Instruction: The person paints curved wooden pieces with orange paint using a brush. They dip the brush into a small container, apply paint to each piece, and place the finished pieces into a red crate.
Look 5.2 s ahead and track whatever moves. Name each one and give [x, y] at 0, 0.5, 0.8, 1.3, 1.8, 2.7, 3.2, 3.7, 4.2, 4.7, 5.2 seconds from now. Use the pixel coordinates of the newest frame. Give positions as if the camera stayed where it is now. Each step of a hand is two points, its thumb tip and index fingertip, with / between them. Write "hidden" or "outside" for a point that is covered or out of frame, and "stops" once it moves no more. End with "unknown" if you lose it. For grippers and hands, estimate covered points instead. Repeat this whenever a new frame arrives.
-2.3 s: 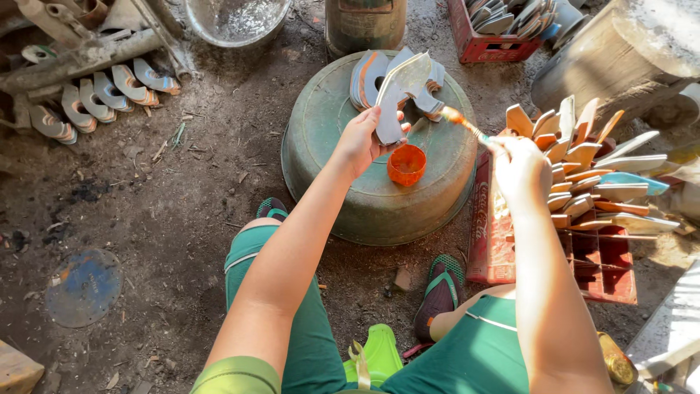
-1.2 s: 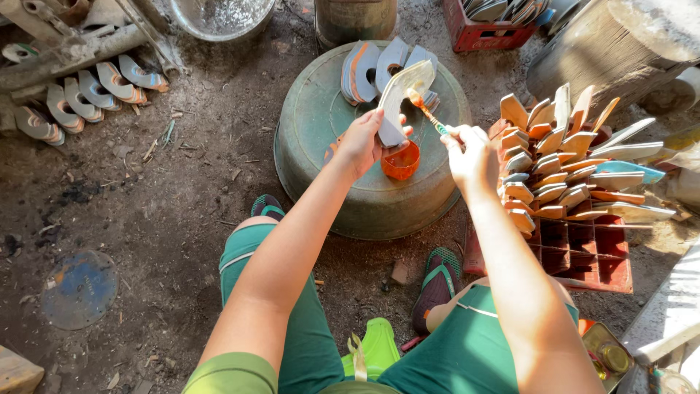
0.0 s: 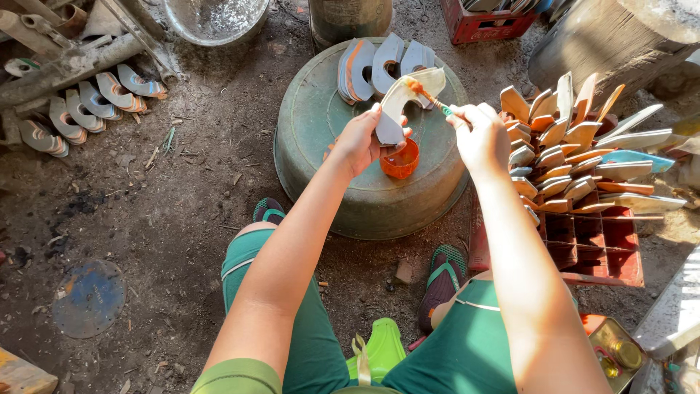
toothbrush used as a brush: [439, 104] [422, 118] [464, 102] [436, 102] [458, 94] [421, 104] [426, 103] [487, 59] [409, 110] [427, 99] [422, 100]
grey curved wooden piece bundle: [398, 95] [398, 100] [399, 95] [390, 93] [389, 88] [371, 77] [376, 82] [378, 84] [384, 86] stops
left hand: [376, 105]/[396, 108] [373, 105]/[392, 109] [370, 103]/[392, 110] [366, 103]/[388, 105] [361, 100]/[383, 105] [346, 94]/[371, 96] [354, 95]/[378, 98] [359, 96]/[380, 99] stops
right hand: [446, 118]/[450, 108] [436, 130]/[441, 121] [475, 116]/[480, 110] [445, 118]/[449, 113] [467, 110]/[471, 107] [432, 120]/[436, 114] [439, 118]/[444, 110] [488, 90]/[487, 83] [423, 125]/[428, 119] [436, 114]/[443, 110] [431, 113]/[436, 106]

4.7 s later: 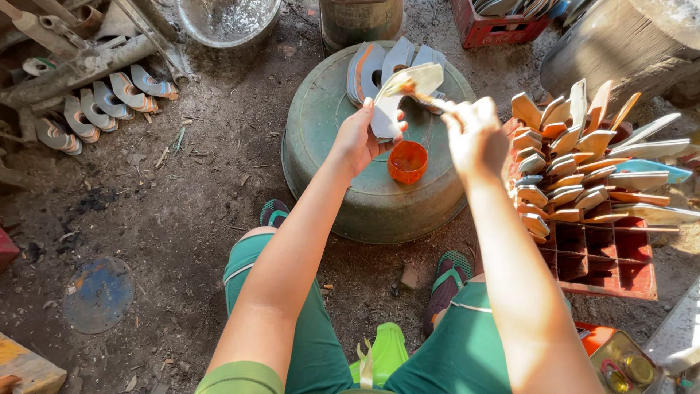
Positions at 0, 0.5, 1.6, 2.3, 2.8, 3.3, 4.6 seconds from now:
toothbrush used as a brush: [435, 103] [430, 104] [443, 85] [466, 83] [467, 111] [461, 118] [439, 149]
grey curved wooden piece bundle: [394, 91] [394, 88] [384, 75] [402, 88] [417, 163] [419, 177] [381, 143]
left hand: [369, 99]/[393, 104] [368, 98]/[392, 102] [384, 101]/[396, 94] [397, 119]/[395, 134] [378, 187]/[414, 121] [380, 199]/[407, 155] [361, 170]/[356, 154]
right hand: [445, 118]/[452, 114] [440, 117]/[445, 110] [401, 127]/[417, 99] [422, 133]/[440, 101] [452, 177]/[442, 143] [454, 184]/[437, 153] [448, 158]/[452, 150]

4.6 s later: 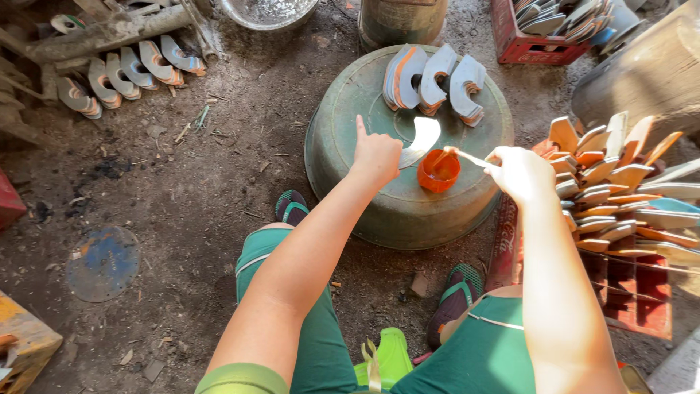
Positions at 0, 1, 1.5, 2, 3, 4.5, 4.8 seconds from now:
toothbrush used as a brush: [477, 161] [497, 164] [525, 147] [506, 163] [463, 169] [489, 149] [491, 148]
grey curved wooden piece bundle: [419, 147] [428, 125] [426, 121] [424, 126] [439, 139] [446, 154] [446, 153]
left hand: [394, 172]/[392, 155] [396, 150]/[399, 138] [398, 149]/[397, 132] [392, 149]/[396, 138] [401, 155]/[410, 145] [409, 154]/[419, 147] [406, 156]/[419, 146]
right hand: [485, 171]/[490, 163] [506, 182]/[509, 167] [527, 174]/[537, 158] [525, 178]/[517, 174] [476, 179]/[481, 174] [497, 164]/[505, 160] [498, 165]/[505, 161]

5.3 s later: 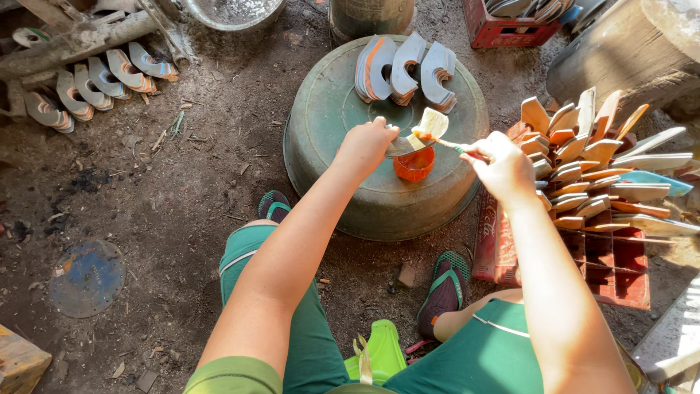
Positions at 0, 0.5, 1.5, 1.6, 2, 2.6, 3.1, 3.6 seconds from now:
toothbrush used as a brush: [452, 144] [433, 151] [434, 155] [445, 139] [473, 149] [465, 142] [440, 151] [438, 146]
grey curved wooden piece bundle: [421, 136] [413, 124] [360, 149] [360, 150] [380, 149] [375, 144] [393, 152] [396, 151]
left hand: [379, 148]/[397, 130] [380, 156]/[386, 130] [353, 158]/[373, 154] [352, 160]/[374, 156] [370, 157]/[393, 153] [366, 152]/[388, 147] [379, 159]/[405, 157] [383, 160]/[410, 158]
right hand: [462, 157]/[468, 149] [445, 166]/[449, 159] [447, 147]/[448, 153] [458, 134]/[457, 140] [488, 153]/[482, 155] [476, 155]/[478, 151] [450, 162]/[453, 153] [448, 158]/[455, 150]

